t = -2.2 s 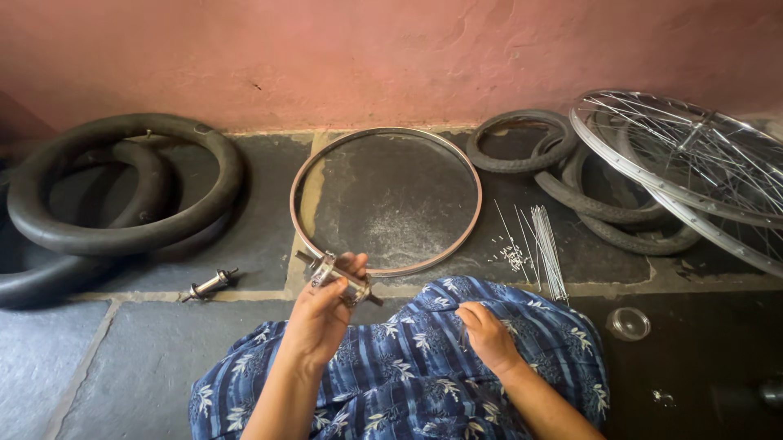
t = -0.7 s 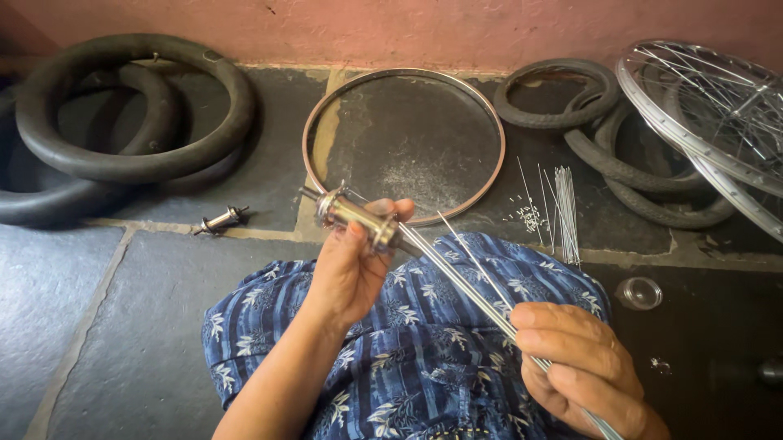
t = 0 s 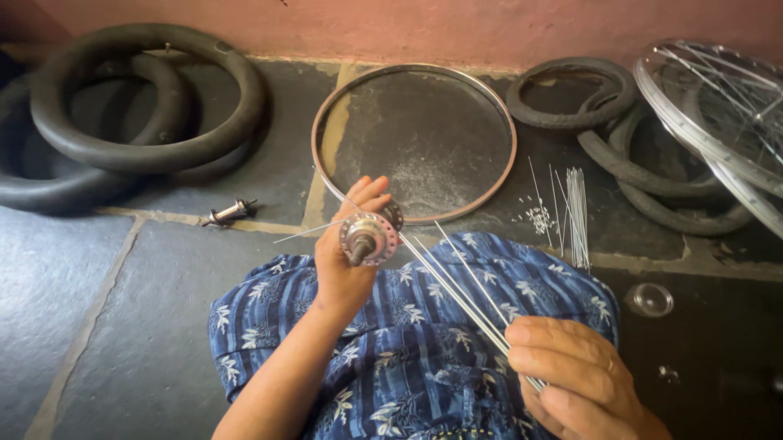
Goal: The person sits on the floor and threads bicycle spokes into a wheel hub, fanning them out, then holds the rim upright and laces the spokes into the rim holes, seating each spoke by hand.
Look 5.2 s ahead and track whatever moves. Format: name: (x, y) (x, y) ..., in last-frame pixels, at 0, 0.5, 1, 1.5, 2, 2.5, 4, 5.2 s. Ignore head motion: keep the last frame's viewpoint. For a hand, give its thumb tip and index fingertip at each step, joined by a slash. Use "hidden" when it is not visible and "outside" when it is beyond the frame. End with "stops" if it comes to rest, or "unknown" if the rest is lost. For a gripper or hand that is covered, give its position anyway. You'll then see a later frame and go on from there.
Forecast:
silver wheel hub: (369, 236) (374, 238) (374, 233) (366, 231) (364, 251) (368, 258) (368, 257) (353, 237)
bunch of steel spokes: (480, 318) (463, 304) (461, 309) (459, 314) (480, 341) (469, 343) (494, 342) hidden
left hand: (392, 236)/(387, 202) (382, 235)/(387, 200) (395, 232)/(385, 192) (397, 244)/(392, 208) (396, 256)/(396, 226) (394, 265)/(397, 230) (387, 259)/(369, 228) (387, 245)/(356, 213)
right hand: (509, 373)/(560, 388) (496, 321)/(531, 325) unknown

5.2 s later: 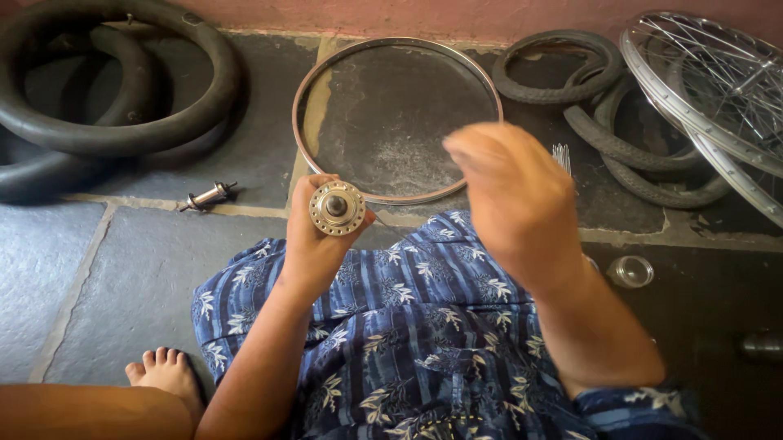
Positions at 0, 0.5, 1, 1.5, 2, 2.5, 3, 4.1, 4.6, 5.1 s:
silver wheel hub: (336, 208) (343, 210) (354, 215) (368, 208) (352, 196) (358, 205) (368, 211) (372, 215) (363, 211) (370, 216)
bunch of steel spokes: hidden (544, 275) (569, 275) (340, 121) (576, 224) (580, 269) (593, 192) (400, 189) (576, 275) (557, 232)
left hand: (373, 215)/(338, 182) (373, 216)/(340, 189) (377, 224)/(353, 194) (382, 226)/(369, 190) (366, 212)/(346, 177) (364, 212)/(345, 181) (370, 220)/(353, 189) (379, 223)/(354, 196) (368, 219)/(342, 194) (374, 226)/(348, 199)
right hand: (462, 164)/(458, 153) (487, 256)/(502, 245) (475, 242)/(486, 232) (386, 168)/(374, 143) (511, 210)/(528, 202) (496, 238)/(514, 232) (486, 211)/(496, 208) (445, 206)/(442, 183) (510, 256)/(504, 238) (471, 227)/(466, 212)

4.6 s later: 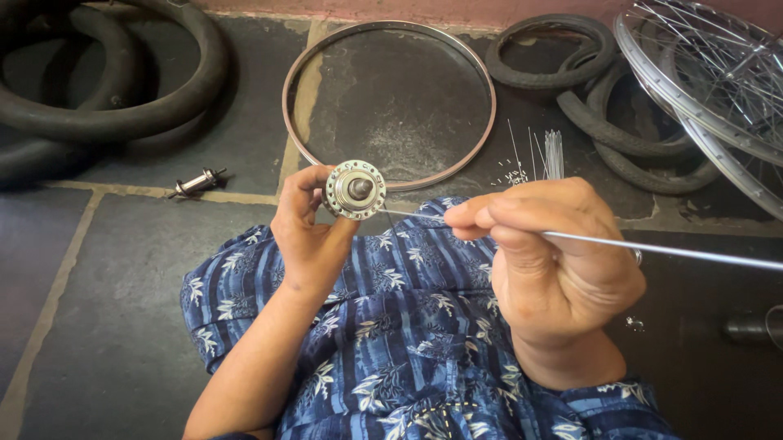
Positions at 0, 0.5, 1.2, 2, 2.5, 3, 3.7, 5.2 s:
silver wheel hub: (355, 189) (362, 195) (362, 187) (371, 155) (387, 156) (258, 134) (272, 102) (332, 136)
bunch of steel spokes: (575, 238) (555, 196) hidden hidden (300, 125) (244, 101) (153, 63) (168, 96)
few steel spokes: (535, 153) (535, 153) (535, 153) (535, 153) (535, 153) (535, 153) (535, 153) (645, 185)
left hand: (360, 198)/(333, 171) (366, 205)/(338, 176) (367, 200)/(340, 172) (380, 218)/(386, 186) (401, 201)/(409, 166) (309, 168)/(319, 131) (333, 139)/(310, 66) (347, 143)/(347, 68)
right hand: (505, 221)/(499, 203) (464, 193)/(460, 177) (392, 190)/(420, 157) (365, 104)/(361, 99) (369, 114)/(359, 96) (509, 191)/(515, 179) (563, 206)/(565, 207) (597, 233)/(597, 230)

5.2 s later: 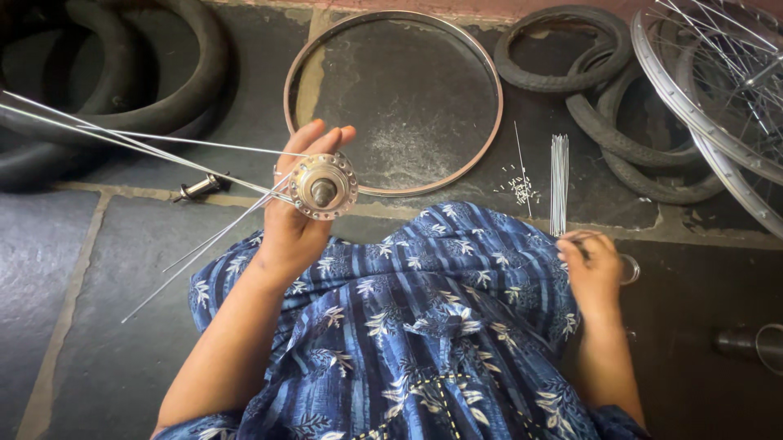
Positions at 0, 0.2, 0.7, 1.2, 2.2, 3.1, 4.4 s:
silver wheel hub: (323, 186) (325, 188) (343, 194) (354, 201) (357, 201) (352, 204) (356, 211)
bunch of steel spokes: (190, 165) (194, 174) (195, 184) (213, 193) (217, 196) (217, 190) (215, 175)
few steel spokes: (568, 242) (564, 239) (577, 302) (565, 295) (506, 327) (559, 254) (360, 182)
left hand: (337, 187)/(334, 135) (343, 188)/(337, 137) (357, 193)/(351, 148) (361, 201)/(359, 157) (363, 206)/(364, 163) (359, 209)/(364, 171) (371, 218)/(369, 184)
right hand: (564, 243)/(564, 240) (558, 240)/(557, 237) (580, 285)/(625, 289) (501, 266)/(539, 257) (405, 255)/(425, 240) (459, 219)/(478, 209) (382, 220)/(381, 201)

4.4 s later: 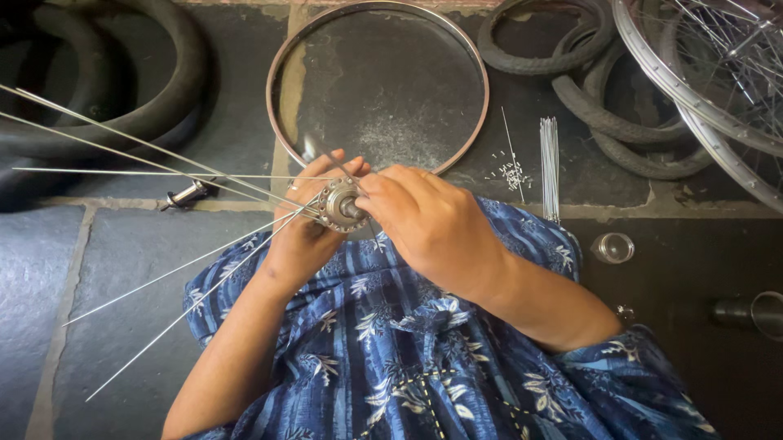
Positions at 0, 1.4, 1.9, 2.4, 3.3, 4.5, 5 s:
silver wheel hub: (344, 204) (341, 186) (333, 192) (326, 192) (322, 192) (333, 198) (337, 198)
bunch of steel spokes: (190, 174) (199, 137) (204, 126) (188, 130) (178, 140) (189, 131) (197, 128)
single steel spoke: (513, 153) (510, 144) (488, 187) (468, 269) (469, 284) (371, 207) (382, 215)
left hand: (359, 210)/(355, 174) (365, 191)/(359, 143) (360, 188)/(357, 144) (347, 185)/(342, 140) (334, 180)/(333, 139) (352, 190)/(350, 147) (356, 196)/(355, 150)
right hand: (369, 210)/(366, 190) (511, 192)/(512, 193) (571, 268)/(556, 248) (617, 408)/(616, 386) (620, 414)/(609, 394) (401, 197)/(394, 168) (373, 220)/(369, 210)

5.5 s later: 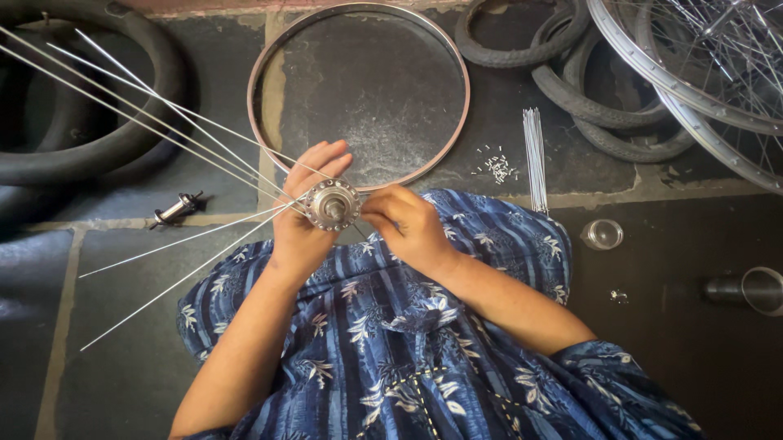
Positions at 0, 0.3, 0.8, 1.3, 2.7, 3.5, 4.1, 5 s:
silver wheel hub: (332, 204) (322, 197) (324, 196) (329, 203) (421, 250) (461, 195) (624, 252) (642, 292)
bunch of steel spokes: (184, 137) (205, 133) (237, 144) (231, 140) (426, 128) (376, 144) (513, 256) (551, 286)
bare metal wheel rim: (358, 97) (358, 97) (358, 97) (358, 97) (358, 97) (358, 97) (358, 97) (348, 117)
left hand: (350, 202)/(346, 159) (350, 204)/(341, 153) (359, 206)/(347, 152) (358, 212)/(352, 161) (417, 252)/(428, 234) (421, 226)/(420, 173) (364, 212)/(359, 191) (360, 226)/(351, 218)
right hand: (368, 216)/(367, 209) (373, 222)/(372, 215) (373, 229)/(372, 220) (388, 213)/(386, 206) (423, 222)/(418, 214) (498, 159)/(492, 152) (723, 263)/(716, 236) (749, 299)/(742, 281)

